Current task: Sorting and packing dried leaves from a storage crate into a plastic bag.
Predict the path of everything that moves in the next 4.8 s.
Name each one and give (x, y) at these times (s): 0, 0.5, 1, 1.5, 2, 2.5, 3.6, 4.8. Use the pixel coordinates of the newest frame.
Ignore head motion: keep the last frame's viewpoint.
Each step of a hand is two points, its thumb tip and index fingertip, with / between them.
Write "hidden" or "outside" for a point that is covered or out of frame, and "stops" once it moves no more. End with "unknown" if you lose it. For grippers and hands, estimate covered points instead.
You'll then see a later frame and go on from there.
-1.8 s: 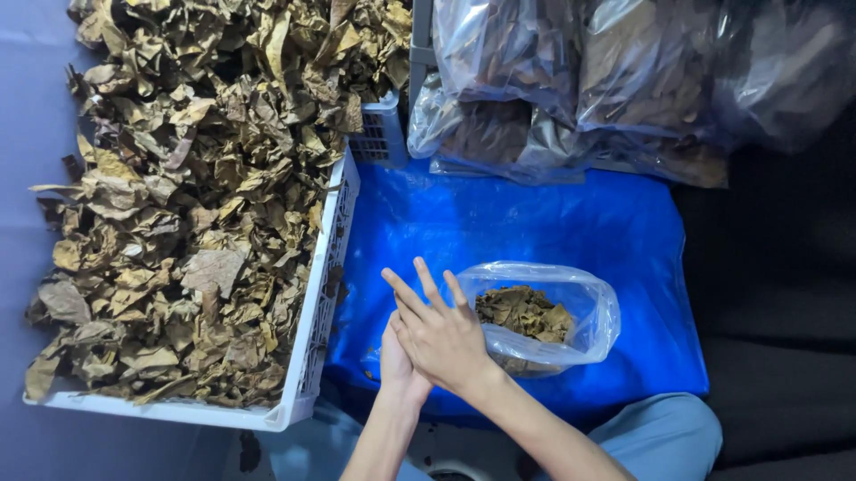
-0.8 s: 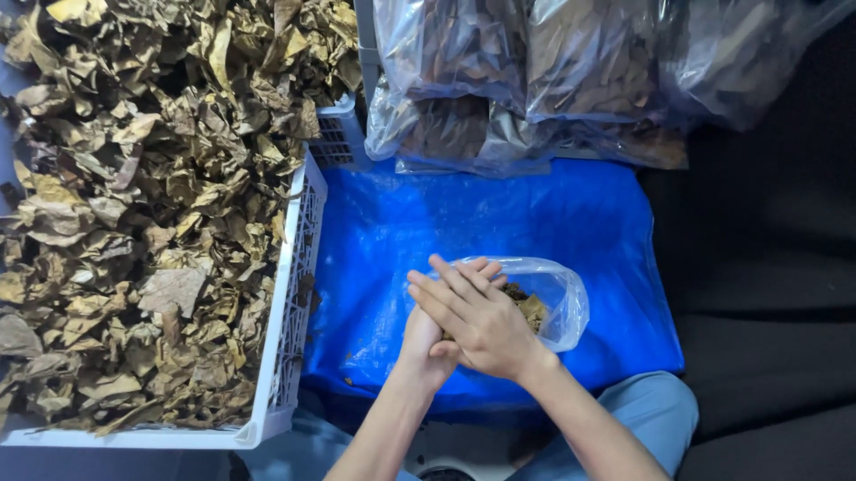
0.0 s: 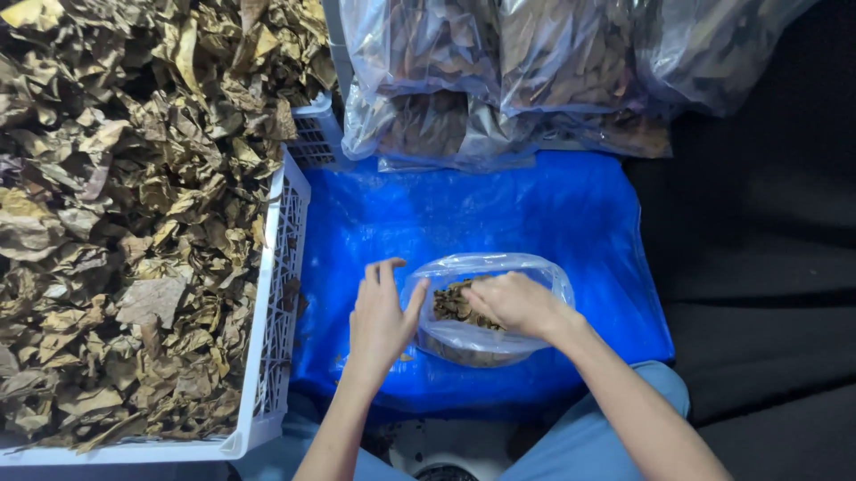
open clear plastic bag: (488, 310) (500, 313) (495, 310) (491, 313) (485, 314) (480, 319) (471, 321) (498, 308)
left hand: (428, 285)/(405, 266) (434, 318)/(438, 271) (429, 311)/(438, 263) (425, 326)/(439, 274) (422, 320)/(425, 279) (416, 321)/(422, 285) (383, 316)/(379, 299) (209, 310)/(181, 284)
right hand: (467, 294)/(485, 306) (467, 310)/(440, 285) (469, 321)/(439, 318) (463, 325)/(448, 325) (452, 347)/(434, 329) (467, 333)/(449, 330) (479, 314)/(494, 291) (207, 246)/(164, 231)

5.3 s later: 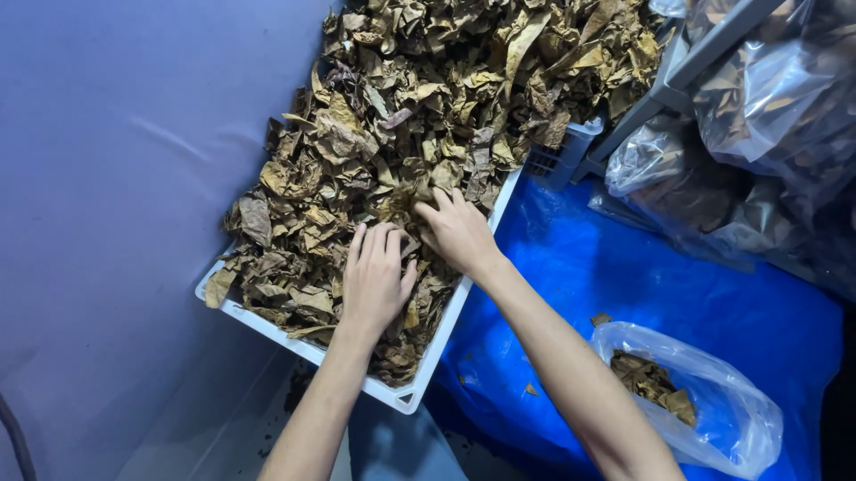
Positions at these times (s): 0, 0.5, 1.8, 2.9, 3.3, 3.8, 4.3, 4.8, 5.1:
open clear plastic bag: (677, 397) (677, 397) (677, 397) (677, 397) (677, 397) (677, 397) (677, 397) (667, 410) (648, 405)
handful of dried leaves: (412, 214) (416, 221) (557, 347) (643, 384) (661, 395) (698, 428) (699, 414) (653, 391) (633, 390)
left hand: (411, 264)/(401, 238) (409, 265)/(400, 237) (541, 303)/(577, 300) (614, 338)/(650, 353) (637, 342)/(662, 370) (688, 349)/(708, 387) (668, 348)/(741, 380) (654, 358)/(659, 345) (610, 381)/(619, 330)
right hand: (426, 232)/(420, 209) (423, 249)/(420, 222) (588, 343)/(559, 317) (660, 385)/(645, 348) (666, 380)/(662, 345) (723, 457)/(685, 390) (695, 407)/(687, 394) (656, 381)/(672, 409) (629, 370)/(644, 398)

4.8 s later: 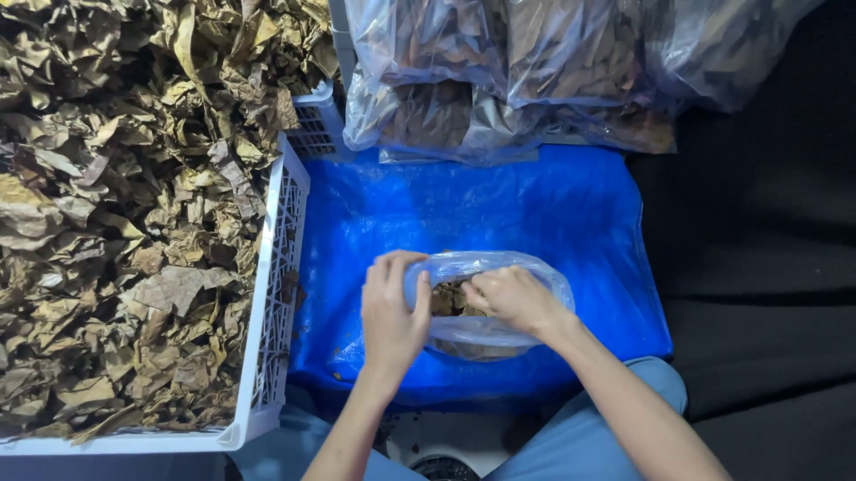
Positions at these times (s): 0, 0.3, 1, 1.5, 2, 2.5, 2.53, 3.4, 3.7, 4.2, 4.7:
open clear plastic bag: (488, 306) (488, 307) (480, 307) (478, 314) (475, 310) (471, 317) (471, 317) (477, 308) (481, 317) (472, 310) (472, 310)
handful of dried leaves: (468, 297) (453, 305) hidden hidden hidden hidden hidden hidden hidden hidden hidden
left hand: (426, 274)/(428, 260) (427, 309)/(417, 260) (415, 316)/(416, 274) (415, 322)/(412, 276) (409, 317)/(406, 275) (413, 320)/(408, 275) (413, 320)/(407, 275) (464, 323)/(468, 321) (495, 330)/(484, 342) (370, 321)/(392, 300) (207, 337)/(147, 295)
right hand: (466, 287)/(490, 303) (442, 290)/(466, 307) (461, 309)/(430, 317) (446, 324)/(449, 325) (463, 317)/(429, 316) (441, 335)/(432, 329) (440, 334)/(431, 329) (534, 324)/(547, 273) (555, 317)/(549, 278) (489, 292)/(494, 261) (243, 300)/(217, 266)

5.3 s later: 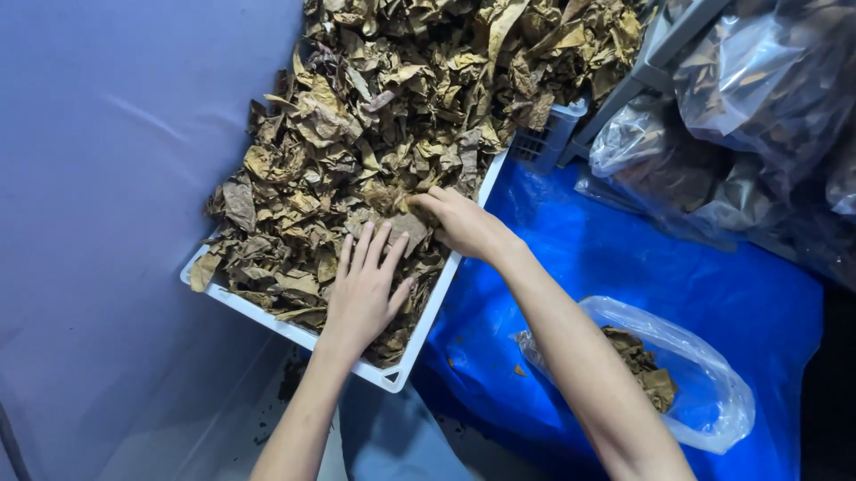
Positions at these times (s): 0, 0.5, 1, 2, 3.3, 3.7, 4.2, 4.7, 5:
open clear plastic bag: (645, 371) (645, 371) (645, 371) (645, 371) (653, 386) (651, 393) (654, 400) (642, 397) (673, 401)
handful of dried leaves: (415, 210) (437, 205) (472, 219) (588, 355) (633, 378) hidden hidden hidden hidden
left hand: (411, 280)/(406, 235) (411, 277)/(397, 244) (413, 270)/(418, 247) (558, 312)/(584, 328) (668, 425)/(668, 413) (652, 422)/(662, 403) (645, 424)/(660, 418) (632, 420)/(656, 411) (660, 400)/(693, 396)
right hand: (441, 232)/(413, 202) (441, 213)/(421, 191) (466, 219)/(453, 187) (585, 375)/(595, 316) (755, 428)/(744, 388) (758, 436)/(745, 403) (764, 443)/(746, 410) (757, 444)/(745, 412) (760, 428)/(780, 399)

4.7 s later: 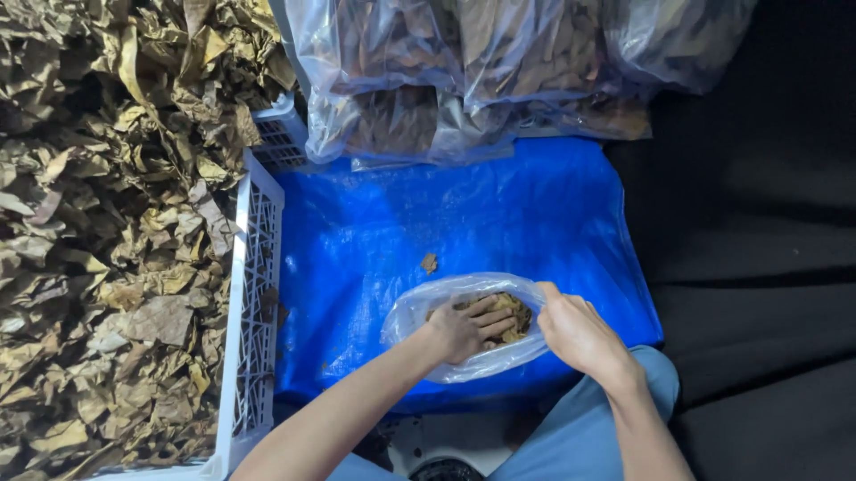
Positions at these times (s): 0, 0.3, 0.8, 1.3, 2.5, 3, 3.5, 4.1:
left hand: (491, 341)/(509, 320) (457, 328)/(479, 307) (387, 330)/(386, 292) (380, 334)/(403, 297) (397, 332)/(400, 283) (154, 360)/(121, 337) (185, 348)/(147, 321) (184, 350)/(156, 327)
right hand: (549, 313)/(540, 289) (523, 307)/(531, 272) (449, 347)/(407, 331) (434, 358)/(409, 346) (519, 338)/(482, 277) (298, 320)/(282, 299) (195, 281)/(148, 220) (198, 263)/(152, 264)

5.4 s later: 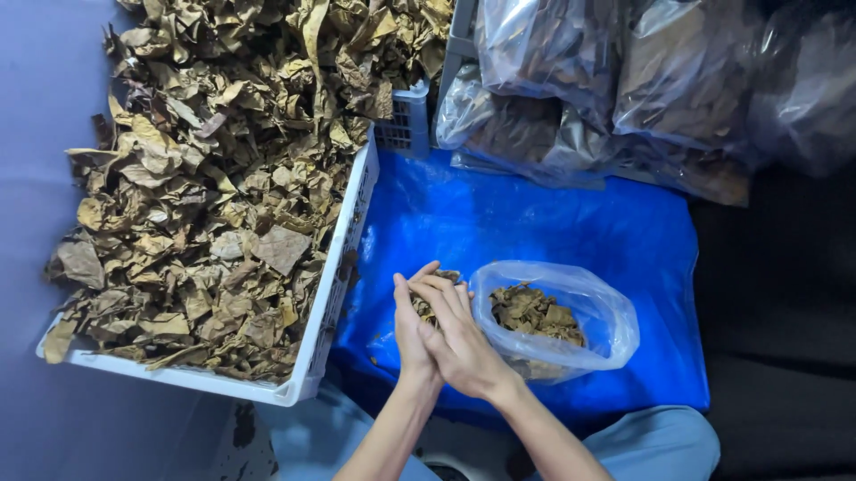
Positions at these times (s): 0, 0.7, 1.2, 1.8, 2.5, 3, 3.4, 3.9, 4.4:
handful of dried leaves: (431, 301) (444, 309) (456, 331) (524, 337) (536, 289) (566, 276) (581, 317) hidden hidden
left hand: (399, 281)/(438, 265) (428, 277)/(453, 274) (449, 281)/(462, 284) (485, 259)/(528, 245) (526, 245)/(577, 249) (592, 254)/(579, 291) (607, 313)/(577, 312) (583, 354)/(583, 335) (572, 355)/(571, 334)
right hand: (424, 328)/(407, 287) (433, 296)/(434, 272) (441, 328)/(425, 297) (497, 324)/(508, 318) (546, 276)/(530, 267) (606, 272)/(621, 244) (632, 317)/(625, 296) (647, 316)/(628, 303) (650, 315)/(630, 309)

